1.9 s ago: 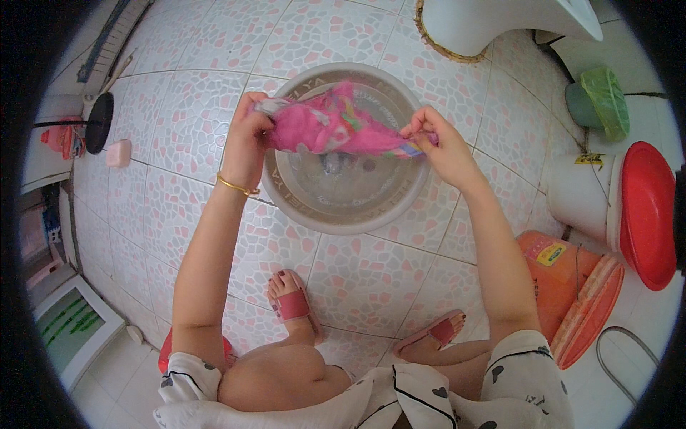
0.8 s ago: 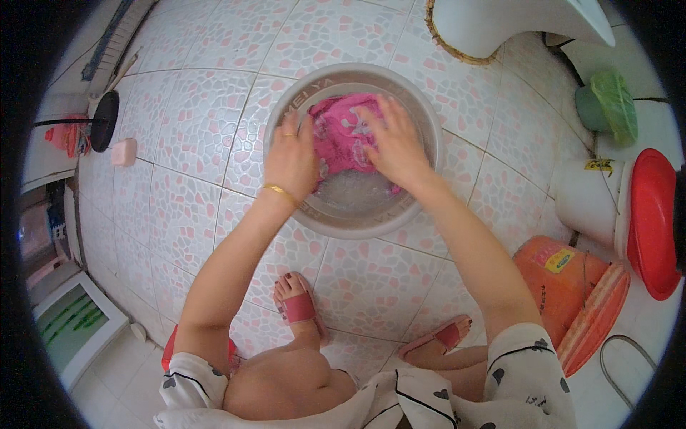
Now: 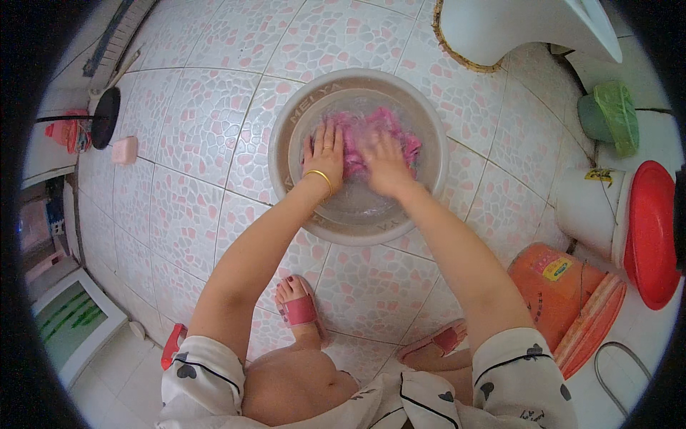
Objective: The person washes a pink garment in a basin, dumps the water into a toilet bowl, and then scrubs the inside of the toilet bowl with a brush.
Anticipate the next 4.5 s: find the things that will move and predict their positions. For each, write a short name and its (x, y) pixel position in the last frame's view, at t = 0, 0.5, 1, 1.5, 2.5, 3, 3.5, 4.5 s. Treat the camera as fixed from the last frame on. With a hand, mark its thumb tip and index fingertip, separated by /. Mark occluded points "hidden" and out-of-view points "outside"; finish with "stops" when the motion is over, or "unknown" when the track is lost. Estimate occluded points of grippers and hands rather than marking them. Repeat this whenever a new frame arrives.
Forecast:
pink patterned cloth: (359, 142) (353, 162) (343, 118) (361, 141) (360, 119) (362, 159) (383, 110) (389, 159)
left hand: (336, 167)/(336, 128) (341, 183)/(352, 131) (306, 126)/(339, 71) (356, 87)/(376, 82) (346, 74)/(358, 88) (360, 49)/(428, 49) (423, 37)/(442, 31) (339, 153)/(350, 126)
right hand: (366, 176)/(360, 142) (353, 159)/(357, 145) (413, 119)/(407, 110) (394, 115)/(331, 124) (352, 139)/(358, 130) (389, 123)/(357, 112) (343, 113)/(383, 124) (400, 164)/(400, 146)

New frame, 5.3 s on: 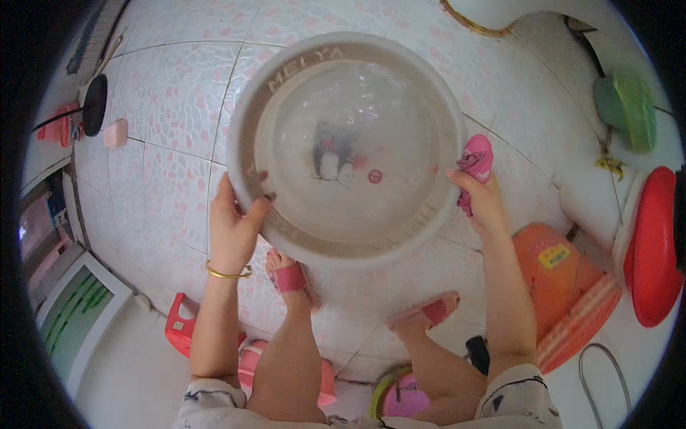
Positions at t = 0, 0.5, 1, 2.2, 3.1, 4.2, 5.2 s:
pink patterned cloth: (475, 166) (615, 312) hidden hidden hidden outside hidden
translucent grey plastic basin: (347, 150) (592, 389) hidden hidden hidden (545, 329) (652, 294)
left hand: (260, 201)/(253, 171) (209, 331)/(196, 242) (76, 58)/(264, 144) outside outside (544, 245)/(565, 174) unknown
right hand: (450, 171)/(452, 170) (596, 315)/(596, 299) unknown

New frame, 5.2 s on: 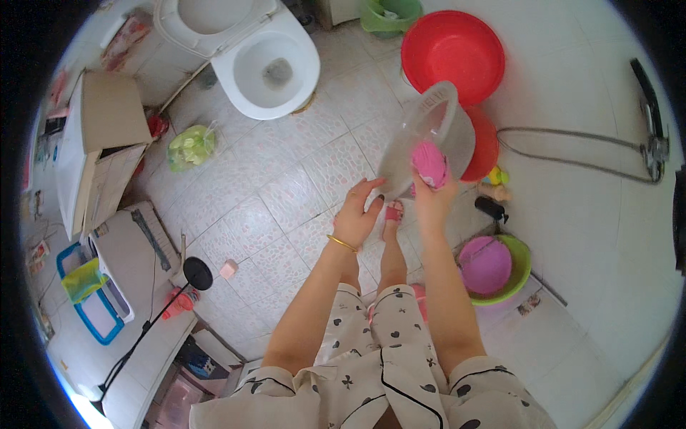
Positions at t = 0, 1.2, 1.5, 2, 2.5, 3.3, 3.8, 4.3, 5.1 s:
pink patterned cloth: (429, 165) (470, 271) (460, 266) (406, 269) (314, 275) (157, 90) (105, 22) hidden hidden
translucent grey plastic basin: (429, 137) (484, 262) (487, 257) stops
left hand: (376, 202)/(381, 181) (450, 293)/(454, 285) (475, 280)/(468, 263) (426, 289)/(412, 264) (214, 306)/(218, 304) (137, 108)/(132, 81) unknown
right hand: (416, 168)/(426, 160) (475, 276)/(483, 276) (468, 282)/(485, 274) (437, 295)/(434, 286) (371, 258)/(378, 238) (179, 110)/(177, 61) unknown

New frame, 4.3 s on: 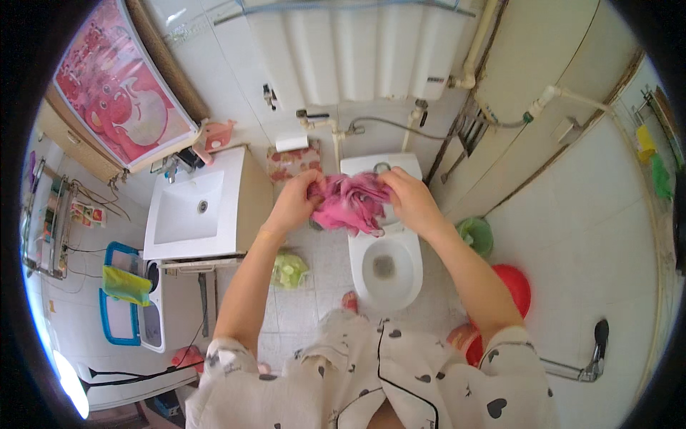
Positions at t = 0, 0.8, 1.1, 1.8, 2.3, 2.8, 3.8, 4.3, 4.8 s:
pink patterned cloth: (350, 202) (331, 183) (305, 191) (232, 248) (232, 228) stops
left hand: (312, 191)/(307, 179) (275, 136)/(271, 127) (257, 176)/(256, 173) (188, 233)/(186, 230) (263, 233)/(266, 220) (371, 283)/(372, 262) (405, 309)/(408, 302) (389, 281)/(392, 271) (422, 253)/(422, 240)
right hand: (395, 182)/(391, 172) (394, 127)/(394, 121) (346, 170)/(346, 167) (251, 199)/(252, 197) (294, 238)/(292, 224) (401, 279)/(399, 260) (431, 295)/(426, 289) (428, 258)/(428, 251) (416, 224)/(416, 214)

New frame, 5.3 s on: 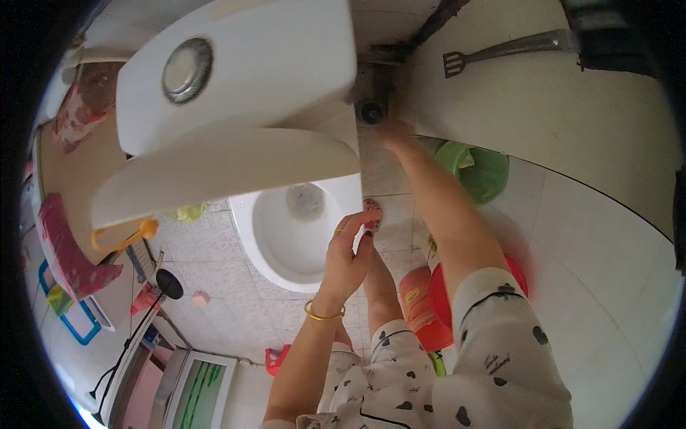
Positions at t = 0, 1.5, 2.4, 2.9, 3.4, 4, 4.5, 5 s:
grey toilet brush with black bristles: hidden (274, 303) (263, 301) (264, 308) (239, 355) (268, 352) (264, 299) (268, 269)
left hand: (362, 239)/(373, 216) (181, 57)/(199, 36) (193, 172)/(215, 142) (246, 268)/(280, 259) (120, 124)/(124, 95) (191, 93)/(228, 68) (188, 82)/(227, 53) (176, 89)/(212, 45)
right hand: (380, 131)/(384, 128) (281, 358)/(284, 337) (241, 350)/(253, 334) (236, 345)/(250, 332) (206, 416)/(224, 401) (221, 405)/(241, 389) (245, 325)/(253, 314) (256, 287)/(259, 279)

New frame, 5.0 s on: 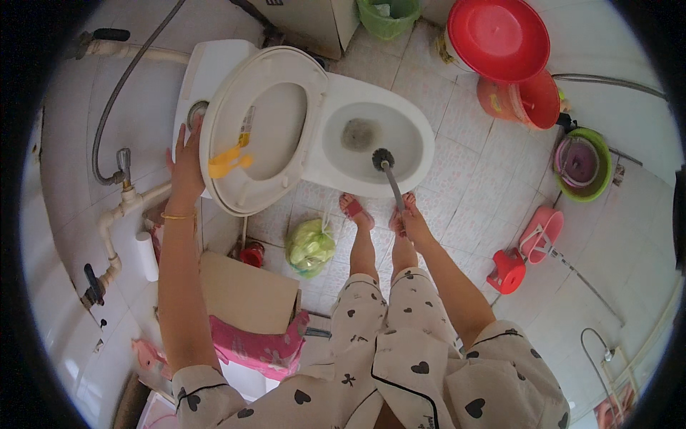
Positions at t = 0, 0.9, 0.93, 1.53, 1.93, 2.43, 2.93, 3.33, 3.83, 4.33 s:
grey toilet brush with black bristles: (394, 190) (380, 190) (373, 190) (356, 157) (384, 183) (391, 184) (424, 168) (362, 141) (371, 145) (363, 161)
left hand: (212, 156)/(202, 120) (213, 161)/(198, 128) (214, 161)/(198, 127) (218, 152)/(202, 117) (192, 194)/(178, 162) (391, 187)/(398, 192) (435, 179)/(438, 188) (376, 155)/(379, 162) (382, 156)/(388, 165) (373, 167)/(378, 174)
right hand: (402, 210)/(400, 205) (400, 215)/(394, 194) (398, 214)/(391, 193) (375, 179)/(370, 172) (405, 206)/(397, 186) (393, 210)/(395, 199) (432, 196)/(431, 186) (371, 166)/(372, 157) (382, 174)/(380, 163) (371, 183)/(374, 174)

